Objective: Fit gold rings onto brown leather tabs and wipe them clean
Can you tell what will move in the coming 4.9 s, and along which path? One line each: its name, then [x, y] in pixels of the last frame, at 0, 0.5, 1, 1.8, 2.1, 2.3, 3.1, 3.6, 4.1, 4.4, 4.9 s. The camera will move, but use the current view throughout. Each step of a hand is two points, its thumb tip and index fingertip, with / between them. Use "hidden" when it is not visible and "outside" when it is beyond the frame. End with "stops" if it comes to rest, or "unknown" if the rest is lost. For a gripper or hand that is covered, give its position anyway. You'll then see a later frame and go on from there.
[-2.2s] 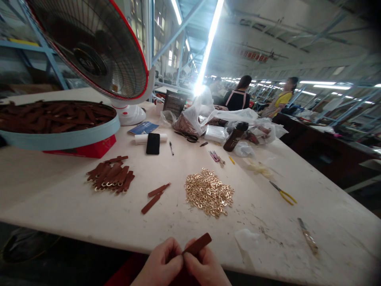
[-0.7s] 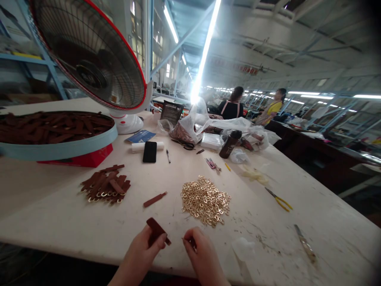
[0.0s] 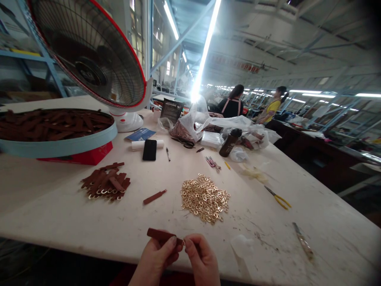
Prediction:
brown leather tab: [163, 236] [163, 239] [166, 242] [168, 243] [177, 245] [187, 249] [192, 244] [180, 233] [181, 230] [182, 233] [180, 234]
gold ring: [184, 241] [183, 248] [183, 250] hidden hidden hidden hidden hidden hidden [177, 249] [176, 249]
white wiping wad: [242, 245] [242, 245] [242, 245] [242, 245] [242, 245] [242, 245] [242, 245] [242, 245] [204, 255] [191, 255] [188, 255]
left hand: [177, 235]/[174, 237] [178, 241]/[174, 245] [178, 247]/[179, 252] [183, 257]/[180, 268] [176, 260]/[179, 272] [177, 273]/[185, 274] [180, 257]/[179, 268] [174, 245]/[170, 257] [176, 244]/[172, 257] [176, 250]/[174, 263] [175, 251]/[175, 263]
right hand: [187, 242]/[184, 247] [185, 248]/[182, 256] [184, 252]/[180, 263] [179, 267]/[179, 271] [180, 269]/[182, 272] [183, 269]/[182, 261] [188, 248]/[181, 248] unknown

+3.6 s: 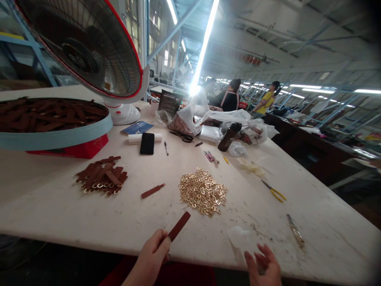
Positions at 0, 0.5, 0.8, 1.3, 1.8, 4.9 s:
brown leather tab: [179, 226] [179, 224] [181, 226] [179, 227] [181, 227] [125, 177]
brown leather tab: [152, 191] [152, 191] [152, 191] [152, 191] [152, 191] [160, 205]
white wiping wad: [239, 237] [202, 247] [189, 248] [186, 247] [190, 249] [241, 236]
left hand: [172, 238]/[168, 249] [175, 237]/[171, 249] [174, 243]/[173, 255] [173, 244]/[174, 254] [175, 242]/[172, 253] [155, 205]/[157, 208]

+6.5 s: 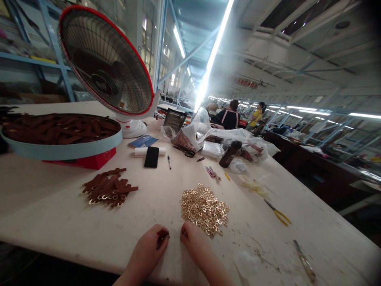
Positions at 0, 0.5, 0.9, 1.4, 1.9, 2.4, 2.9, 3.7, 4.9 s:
brown leather tab: [162, 237] [160, 240] [161, 244] [163, 250] [167, 251] [168, 256] [166, 256] [166, 251] [193, 254]
gold ring: hidden [182, 255] [181, 255] [180, 261] [182, 262] [180, 264] [178, 265] hidden hidden
left hand: [166, 237]/[169, 237] [171, 240]/[172, 244] [175, 246]/[174, 251] [176, 254]/[174, 259] [177, 258]/[176, 270] [176, 261]/[178, 267] [174, 262]/[177, 267] [176, 268]/[176, 273] [180, 268]/[179, 276]
right hand: [187, 235]/[182, 234] [182, 255]/[186, 260] [182, 257]/[184, 263] [181, 262]/[181, 269] [182, 261]/[178, 279] [179, 265]/[179, 280] [179, 266]/[175, 281] [182, 282]/[176, 275] [183, 263]/[180, 262]

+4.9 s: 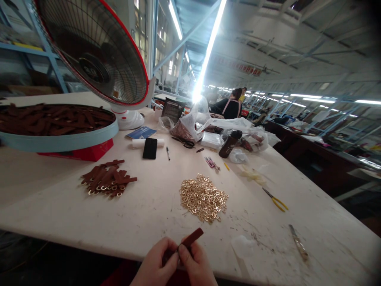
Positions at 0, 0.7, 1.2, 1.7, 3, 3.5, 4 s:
brown leather tab: [191, 238] [178, 229] [178, 228] [181, 227] [179, 229] [183, 232] [190, 244]
white wiping wad: [241, 245] [241, 245] [245, 243] [189, 247] [241, 243] [241, 247] [241, 247]
left hand: [179, 251]/[178, 258] [172, 240]/[166, 251] [170, 238]/[164, 250] [173, 243]/[173, 253] [171, 241]/[166, 252] [176, 244]/[170, 255] [180, 258]/[176, 267]

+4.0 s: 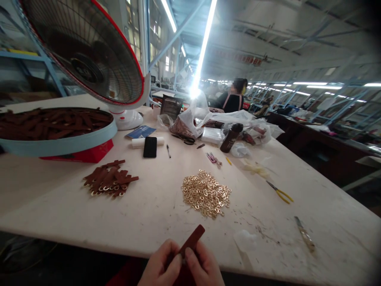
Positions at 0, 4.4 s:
brown leather tab: [192, 240] [132, 185]
left hand: [182, 254]/[178, 264] [162, 203]/[167, 209]
right hand: [186, 249]/[179, 245] [187, 212]/[178, 214]

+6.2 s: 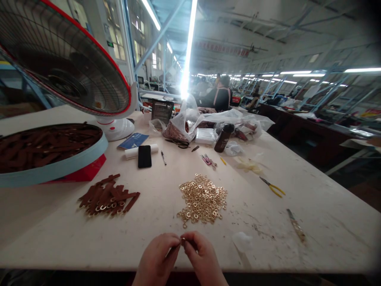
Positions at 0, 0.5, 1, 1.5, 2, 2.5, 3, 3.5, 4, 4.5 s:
brown leather tab: [171, 245] [168, 248] [165, 253] [164, 239] [166, 248] [169, 248] [166, 243] [181, 242] [191, 241] [193, 241]
gold ring: [183, 241] [181, 244] [180, 249] [180, 246] [179, 249] [179, 252] hidden hidden hidden hidden
left hand: [176, 247]/[180, 248] [176, 245]/[175, 250] [175, 249]/[175, 255] [177, 241]/[176, 253] [176, 249]/[178, 257] [175, 250]/[179, 258] [180, 255]/[177, 266] [178, 261]/[183, 268] [177, 260]/[181, 262] [185, 257]/[183, 260]
right hand: [183, 242]/[180, 243] [180, 246]/[178, 251] [181, 252]/[179, 262] [182, 249]/[178, 257] [180, 248]/[182, 260] [179, 251]/[180, 263] [181, 264]/[177, 265] [184, 260]/[184, 256] [180, 252]/[178, 245] [185, 249]/[180, 244]

